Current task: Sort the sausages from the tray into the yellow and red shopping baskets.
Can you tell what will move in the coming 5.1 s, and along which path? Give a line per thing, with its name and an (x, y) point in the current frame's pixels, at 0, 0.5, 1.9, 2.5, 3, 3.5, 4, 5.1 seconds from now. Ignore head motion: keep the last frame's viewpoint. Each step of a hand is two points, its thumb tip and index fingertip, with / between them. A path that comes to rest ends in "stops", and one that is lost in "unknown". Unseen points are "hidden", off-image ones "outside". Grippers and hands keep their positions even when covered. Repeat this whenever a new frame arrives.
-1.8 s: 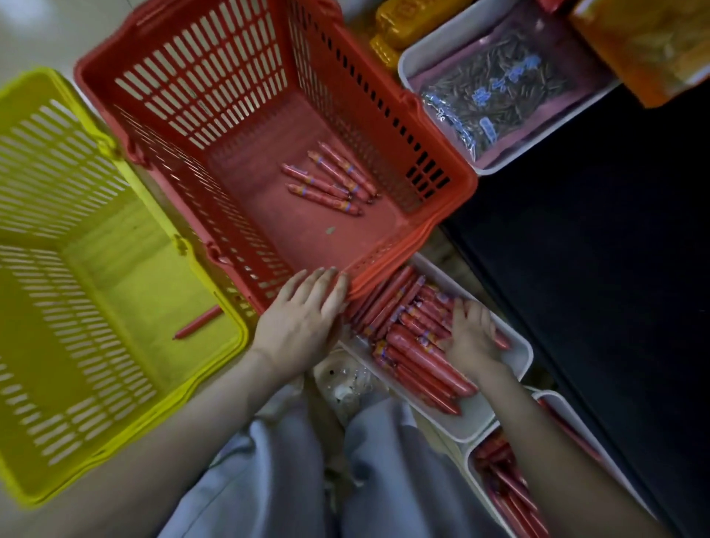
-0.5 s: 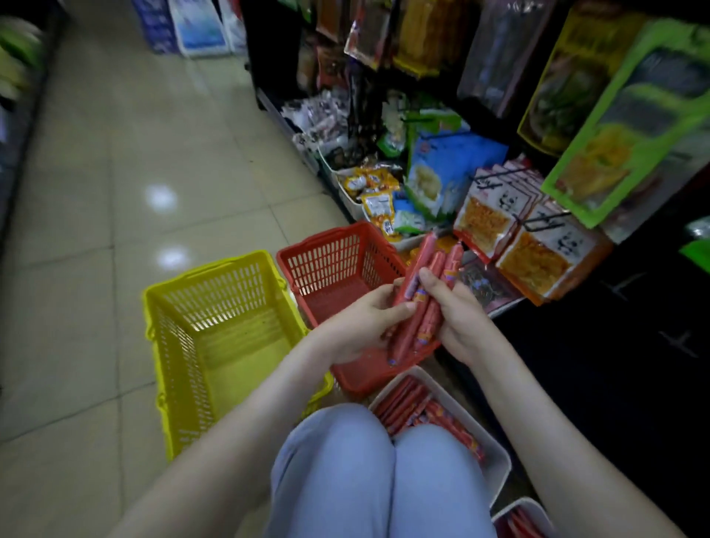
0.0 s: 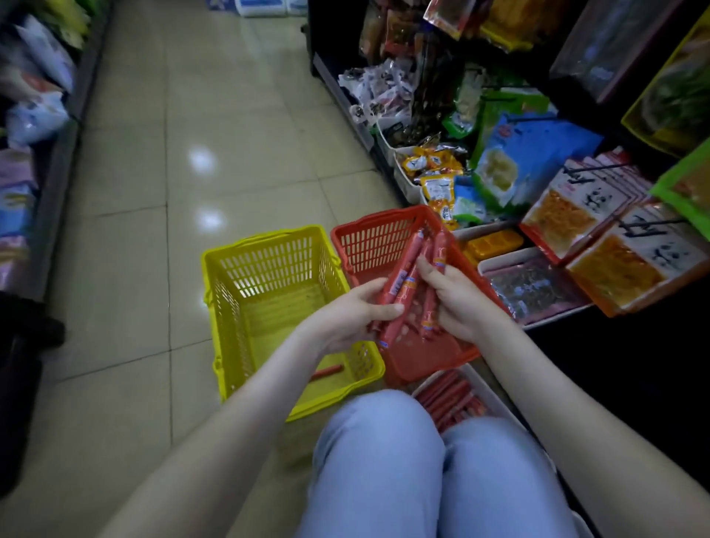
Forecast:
thin red sausage: (434, 284) (361, 290) (324, 379) stops
red sausage with orange label: (406, 294) (313, 295) (313, 312) (403, 260) (402, 318) (410, 320) stops
thin red sausage: (398, 277) (302, 288) (296, 307) (347, 264) (343, 277) (332, 372) (315, 377) (315, 377)
left hand: (405, 312)/(412, 290) (315, 301)/(315, 290) (305, 318)/(305, 309) (354, 281)/(353, 271) (349, 290)/(345, 284) (321, 379)/(322, 367) (431, 332)/(425, 310) (503, 339)/(494, 341)
right hand: (414, 257)/(395, 269) (372, 307)/(358, 289) (305, 309)/(304, 311) (396, 273)/(402, 261) (411, 336)/(398, 318) (390, 325)/(392, 300) (474, 377)/(483, 360) (523, 324)/(514, 319)

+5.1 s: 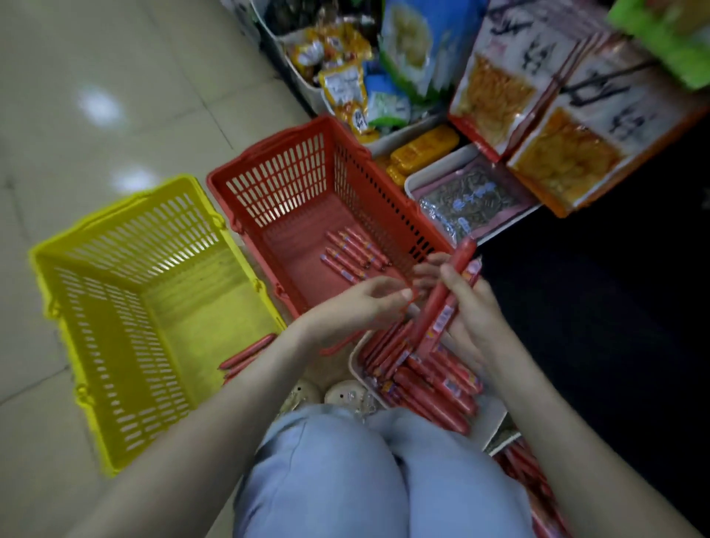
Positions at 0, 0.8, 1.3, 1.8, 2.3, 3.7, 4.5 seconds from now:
red sausage with barcode: (449, 308) (346, 273) stops
thin red sausage: hidden hidden (192, 323) (221, 350) (226, 353) stops
red sausage with orange label: (442, 292) (228, 244) (102, 287) (148, 308) (278, 196) (350, 287) (350, 287)
left hand: (416, 293)/(412, 291) (234, 267)/(234, 268) (122, 308)/(122, 311) (157, 328)/(154, 330) (250, 260)/(238, 243) (379, 338)/(371, 303) (360, 342)/(370, 302)
right hand: (440, 267)/(429, 261) (322, 267)/(322, 249) (230, 317)/(192, 301) (240, 352)/(231, 344) (278, 218)/(276, 206) (423, 374)/(444, 337) (396, 363)/(373, 340)

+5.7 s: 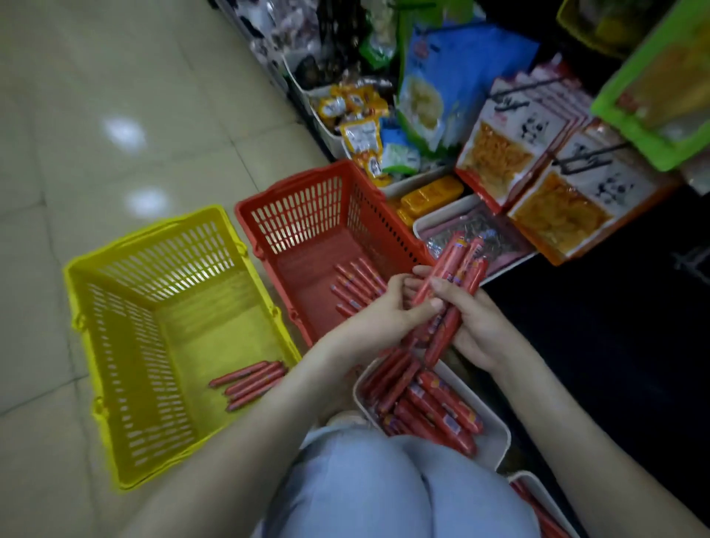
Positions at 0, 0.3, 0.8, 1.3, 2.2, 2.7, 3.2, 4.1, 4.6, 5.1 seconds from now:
bunch of four thin red sausages: (448, 297) (408, 290) (290, 266) (235, 298) (233, 345) (237, 373) (244, 371) stops
bunch of three red sausages: hidden hidden hidden hidden hidden hidden hidden hidden (388, 387) (420, 371)
left hand: (438, 302)/(425, 286) (395, 314)/(406, 300) (290, 303)/(297, 289) (236, 331)/(250, 323) (146, 369)/(129, 347) (146, 376)/(128, 357) (142, 370)/(129, 356) (365, 355)/(357, 336) (366, 354)/(357, 338) (373, 353)/(364, 328)
right hand: (432, 284)/(415, 274) (397, 270)/(381, 269) (263, 233)/(245, 247) (212, 262)/(202, 277) (220, 350)/(221, 349) (229, 389)/(215, 367) (223, 330)/(208, 309) (402, 405)/(390, 377) (389, 392)/(382, 382) (411, 383)/(420, 366)

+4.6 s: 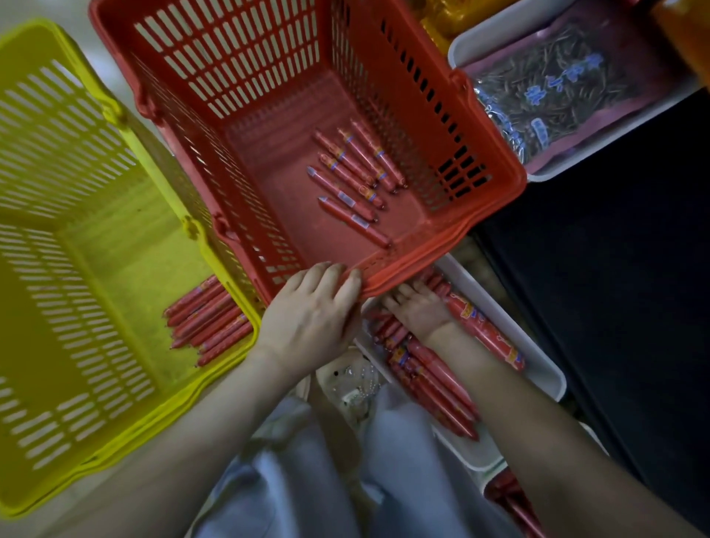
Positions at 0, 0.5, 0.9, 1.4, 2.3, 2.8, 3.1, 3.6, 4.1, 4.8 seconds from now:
thin dark red sausage: hidden hidden hidden hidden outside (31, 176) (67, 221) (185, 286) stops
bunch of three red sausages: (396, 316) (451, 326) hidden hidden outside (21, 229) (11, 254) (25, 239) (191, 110) (321, 225)
left hand: (360, 298)/(346, 271) (369, 311)/(356, 258) unknown
right hand: (398, 324)/(389, 309) (435, 345)/(450, 318) unknown

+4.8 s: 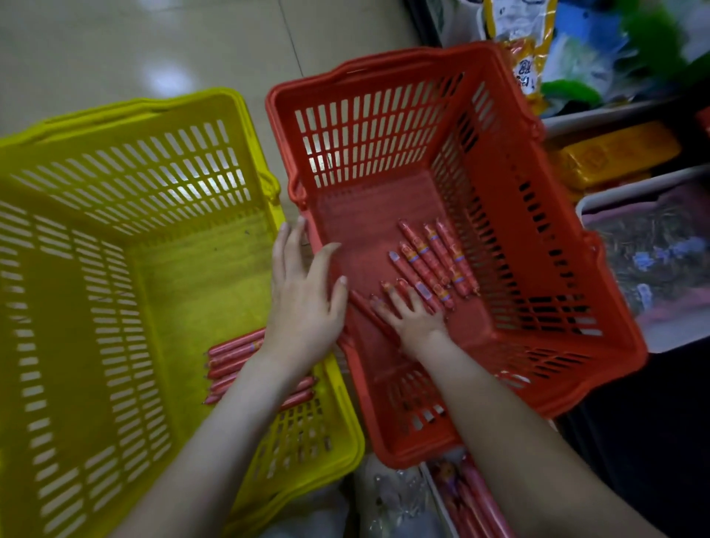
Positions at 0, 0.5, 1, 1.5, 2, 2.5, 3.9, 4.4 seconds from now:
pair of red sausages: hidden hidden (460, 414) (454, 428) (563, 457) (441, 277) (411, 294) (411, 294)
bunch of thin red sausages: hidden hidden outside outside outside outside (465, 520) (478, 528)
left hand: (341, 271)/(337, 245) (490, 457)/(463, 369) (459, 436)/(443, 355) (465, 438)/(448, 357) (606, 502)/(565, 403) (369, 326)/(335, 269) (466, 438)/(447, 365) (462, 436)/(441, 370)
right hand: (403, 340)/(375, 297) (546, 414)/(557, 385) (471, 454)/(466, 414) (474, 437)/(472, 418) (564, 464)/(554, 416) (451, 328)/(449, 278) outside/(472, 495) outside/(500, 478)

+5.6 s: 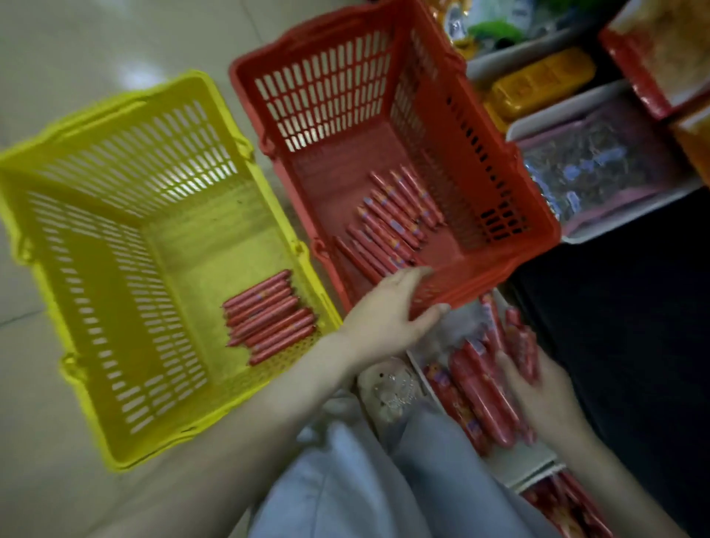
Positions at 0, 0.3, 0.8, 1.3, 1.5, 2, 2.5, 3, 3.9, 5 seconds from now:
bunch of thin red sausages: (511, 338) (501, 327) (501, 340) (688, 378) (634, 304) (234, 225) (253, 291) (264, 296) (242, 298) (242, 298)
thick red sausage: (481, 399) (481, 399) (481, 399) hidden hidden hidden hidden hidden (477, 378) (427, 223)
left hand: (444, 304)/(428, 272) (426, 293)/(420, 271) (415, 291)/(410, 264) (531, 353)/(524, 300) unknown
right hand: (496, 350)/(493, 352) (483, 331)/(473, 320) (487, 354)/(485, 360) (680, 431)/outside (647, 442)/(607, 450) (143, 201)/(130, 209) (240, 290)/(208, 241) (255, 312)/(251, 279) (484, 389)/(479, 371) (437, 260)/(438, 202)

